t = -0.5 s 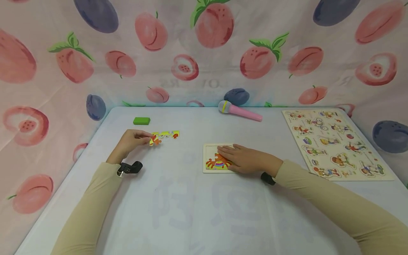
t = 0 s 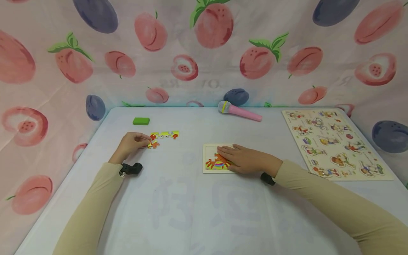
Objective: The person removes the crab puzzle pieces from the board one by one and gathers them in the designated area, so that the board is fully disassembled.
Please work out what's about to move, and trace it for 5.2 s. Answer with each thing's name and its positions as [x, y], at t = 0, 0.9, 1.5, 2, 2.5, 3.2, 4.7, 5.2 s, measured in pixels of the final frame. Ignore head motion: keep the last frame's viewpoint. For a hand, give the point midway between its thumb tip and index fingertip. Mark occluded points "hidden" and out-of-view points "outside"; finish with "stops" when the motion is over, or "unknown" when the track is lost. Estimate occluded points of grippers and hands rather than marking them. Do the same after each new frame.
left hand: [152, 142] [152, 144] [151, 144] [172, 140] [212, 152] [218, 157] stops

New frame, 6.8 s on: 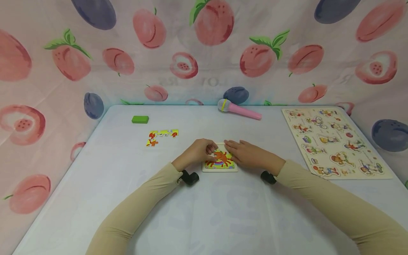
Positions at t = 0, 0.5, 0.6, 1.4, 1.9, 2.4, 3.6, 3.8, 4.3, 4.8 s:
orange crab body puzzle piece: [220, 155] [220, 156] [220, 156] [221, 155] [220, 156] [216, 152] [159, 140] [161, 142] stops
left hand: [218, 155] [218, 155] [218, 155] [218, 155] [219, 156] [214, 152] [158, 141] [160, 142] stops

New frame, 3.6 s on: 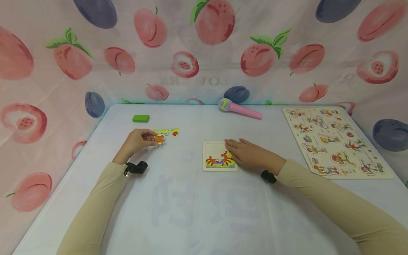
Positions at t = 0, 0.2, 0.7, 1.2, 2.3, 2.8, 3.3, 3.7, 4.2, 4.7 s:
left hand: [159, 140] [161, 141] [162, 142] [163, 142] [221, 154] [225, 155] stops

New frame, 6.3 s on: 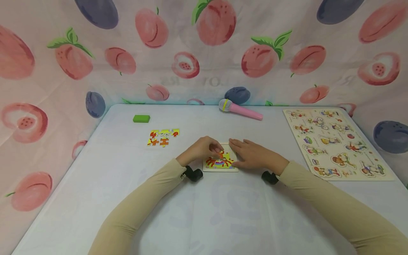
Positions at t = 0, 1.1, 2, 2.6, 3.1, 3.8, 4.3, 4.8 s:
yellow and orange crab side puzzle piece: [224, 156] [224, 158] [214, 148] [176, 139] stops
left hand: [222, 154] [223, 157] [212, 148] [176, 139] [174, 143] [172, 142] [188, 145] [209, 163]

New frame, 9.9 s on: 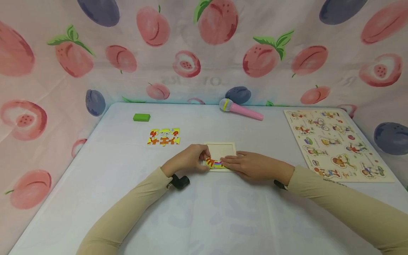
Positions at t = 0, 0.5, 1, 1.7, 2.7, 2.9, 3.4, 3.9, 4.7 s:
striped crab legs corner puzzle piece: [210, 162] [209, 162] [206, 160] [168, 143] [149, 151] stops
left hand: [210, 163] [210, 163] [206, 160] [169, 146] [150, 152] [150, 152] [150, 151] [201, 155] [216, 165]

